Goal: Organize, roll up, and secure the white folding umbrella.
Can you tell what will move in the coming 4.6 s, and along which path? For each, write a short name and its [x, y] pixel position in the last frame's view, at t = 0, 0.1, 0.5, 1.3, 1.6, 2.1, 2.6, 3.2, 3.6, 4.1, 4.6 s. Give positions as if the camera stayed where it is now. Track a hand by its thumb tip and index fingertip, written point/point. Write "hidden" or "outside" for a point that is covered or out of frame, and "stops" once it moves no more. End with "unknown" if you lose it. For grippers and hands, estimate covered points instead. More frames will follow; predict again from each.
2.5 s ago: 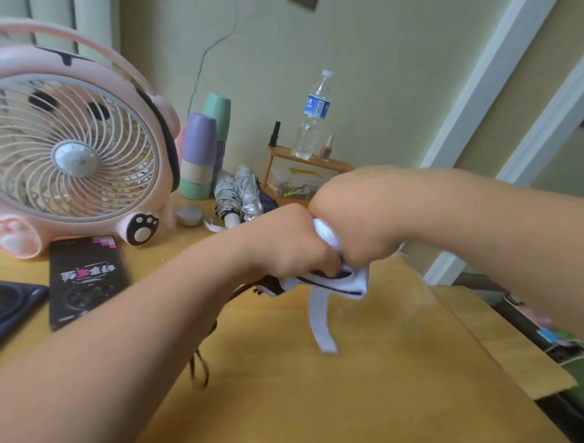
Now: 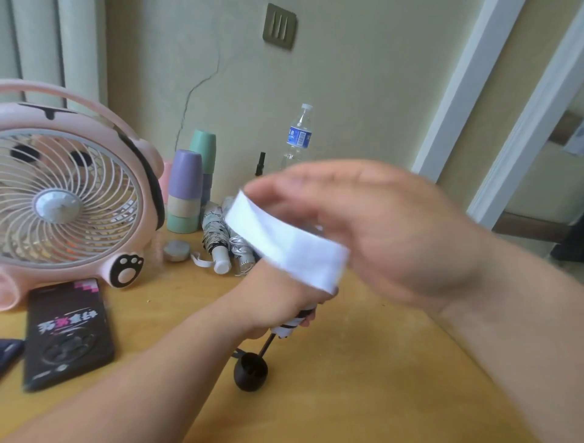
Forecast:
white folding umbrella with black trim: [297, 297] [307, 277] [308, 283] [308, 286] [317, 286] [319, 285] [306, 312] [330, 291] [346, 301] [363, 302] [364, 299]
right hand: [282, 193]/[256, 215] [314, 160]/[265, 160] [323, 280]/[300, 254] [333, 291]/[326, 251] [329, 297]/[326, 249] [331, 301]/[335, 284] [333, 299]/[336, 285] [328, 261]/[320, 234] [342, 274]/[318, 221] [325, 264]/[317, 235] [304, 238]/[302, 212]

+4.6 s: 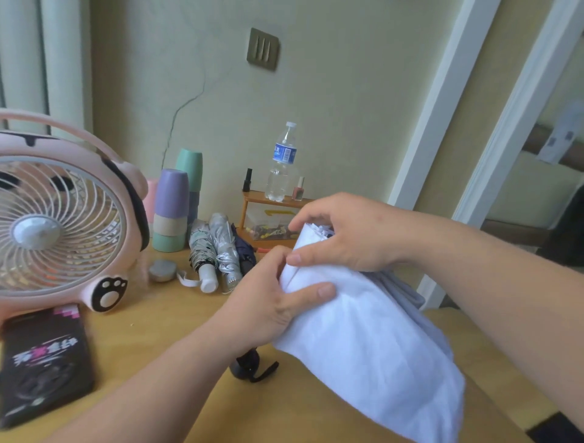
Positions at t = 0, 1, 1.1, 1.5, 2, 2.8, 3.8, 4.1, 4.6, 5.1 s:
white folding umbrella with black trim: [347, 315] [317, 299] [311, 295] [347, 298] [319, 321] [288, 291] [257, 321] [272, 359] [291, 373] [279, 366]
left hand: [338, 285]/[314, 267] [321, 280]/[279, 276] [321, 273]/[285, 265] [298, 270]/[283, 278] [282, 295]/[290, 304] [264, 287]/[270, 287] [264, 365]/[244, 371] [225, 408]/[249, 358] outside/[290, 394] outside/[305, 369]
right hand: [286, 257]/[285, 231] [310, 272]/[305, 240] [328, 268]/[317, 239] [352, 260]/[369, 281] [354, 338]/[331, 314] [309, 274]/[325, 263] [302, 356]/[289, 342] [320, 404]/[305, 392] [288, 309]/[301, 286] [276, 309]/[275, 288]

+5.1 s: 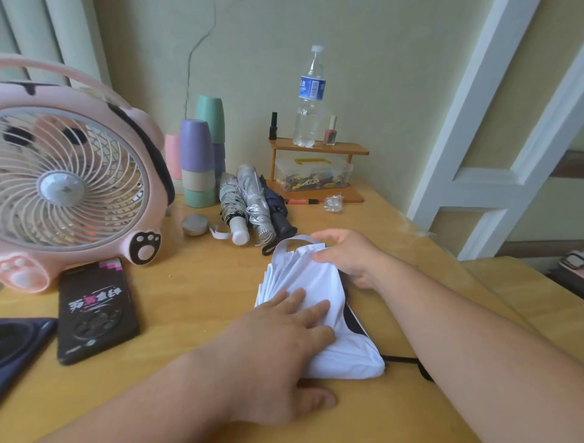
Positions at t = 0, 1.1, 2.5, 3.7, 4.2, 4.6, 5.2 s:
white folding umbrella with black trim: [315, 315] [315, 312] [298, 307] [297, 292] [298, 293] [282, 283] [294, 322]
left hand: [338, 391]/[342, 319] [318, 368]/[306, 344] [287, 346]/[287, 331] [355, 270]/[320, 242] [306, 319]/[321, 249] [297, 292]/[276, 255] [310, 314]/[307, 310]
right hand: [309, 259]/[307, 238] [320, 370]/[317, 338] [300, 369]/[313, 330] [331, 326]/[332, 265] [341, 326]/[336, 285] [402, 236]/[383, 244] [339, 317]/[296, 246]

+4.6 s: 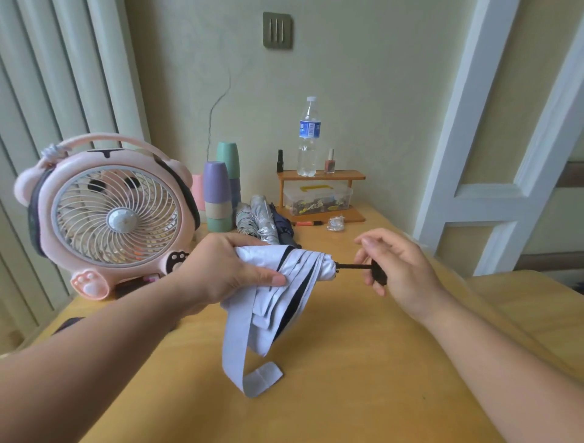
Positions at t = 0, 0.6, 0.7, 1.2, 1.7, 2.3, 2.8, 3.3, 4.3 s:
white folding umbrella with black trim: [278, 279] [290, 311] [288, 322] [305, 300] [308, 285] [311, 309] [322, 316] [306, 298] [311, 265]
left hand: [287, 282]/[274, 259] [300, 302]/[302, 304] [301, 325]/[297, 315] [297, 326]/[282, 296] [284, 285]/[285, 285] [300, 297]/[305, 291] [298, 320]/[303, 290] [285, 308]/[307, 280] [298, 258]/[279, 291]
right hand: [366, 240]/[357, 249] [329, 310]/[289, 253] [326, 295]/[305, 274] [323, 317]/[328, 305] [312, 288]/[312, 293] [306, 338]/[291, 316] [306, 334]/[286, 316] [299, 313]/[304, 305] [301, 289]/[312, 280]

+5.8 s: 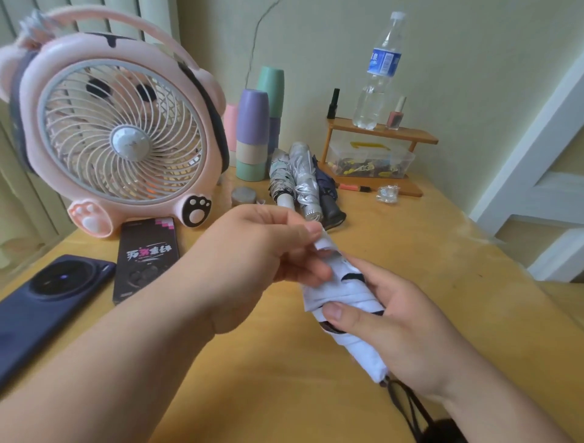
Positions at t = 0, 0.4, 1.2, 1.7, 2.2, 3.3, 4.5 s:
white folding umbrella with black trim: [342, 297] [350, 292] [351, 287] [324, 277] [347, 262] [332, 282] [330, 285]
left hand: [318, 231]/[317, 251] [318, 243]/[308, 271] [354, 250]/[300, 269] [316, 234]/[309, 240] [342, 261]/[316, 243] [384, 248]/[373, 257] [370, 259]/[368, 266]
right hand: [327, 312]/[314, 260] [340, 300]/[323, 262] [342, 298]/[329, 265] [379, 332]/[349, 266] [522, 192]/[494, 182] [379, 119]/[340, 125] [342, 186]/[318, 201]

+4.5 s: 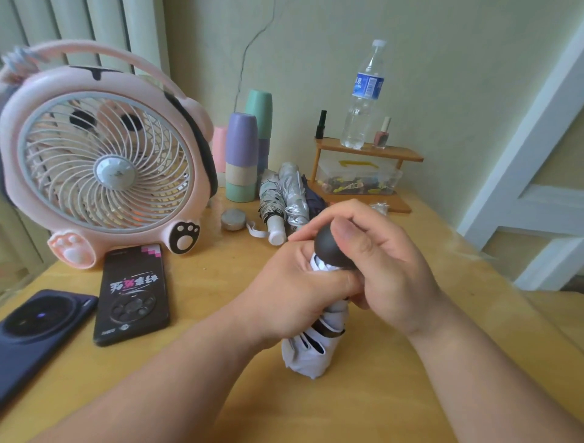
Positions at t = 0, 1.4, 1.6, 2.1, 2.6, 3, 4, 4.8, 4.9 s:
white folding umbrella with black trim: [321, 315] [373, 263] [419, 271] stops
green-patterned folding umbrella: [272, 205] [272, 205] [272, 205] [276, 191] [276, 192] [288, 221] [286, 217] stops
silver folding umbrella: [295, 199] [295, 199] [295, 199] [300, 200] [296, 195] [342, 252] [314, 225] stops
navy folding umbrella: [315, 203] [315, 203] [315, 203] [322, 198] [318, 192] [378, 226] [381, 222] [332, 227] [334, 230]
left hand: [361, 288]/[358, 300] [302, 270]/[289, 236] [299, 274]/[299, 259] [291, 212]/[281, 194] [281, 220]/[274, 190] [285, 272]/[292, 233] [295, 280]/[307, 230] [317, 276]/[323, 244] [317, 278]/[323, 246]
right hand: [330, 217]/[307, 230] [378, 278]/[395, 293] [425, 282]/[432, 296] [318, 212]/[337, 203] [305, 204]/[317, 195] [363, 256]/[371, 228] [321, 238]/[330, 231] [326, 257]/[340, 227] [329, 248]/[339, 225]

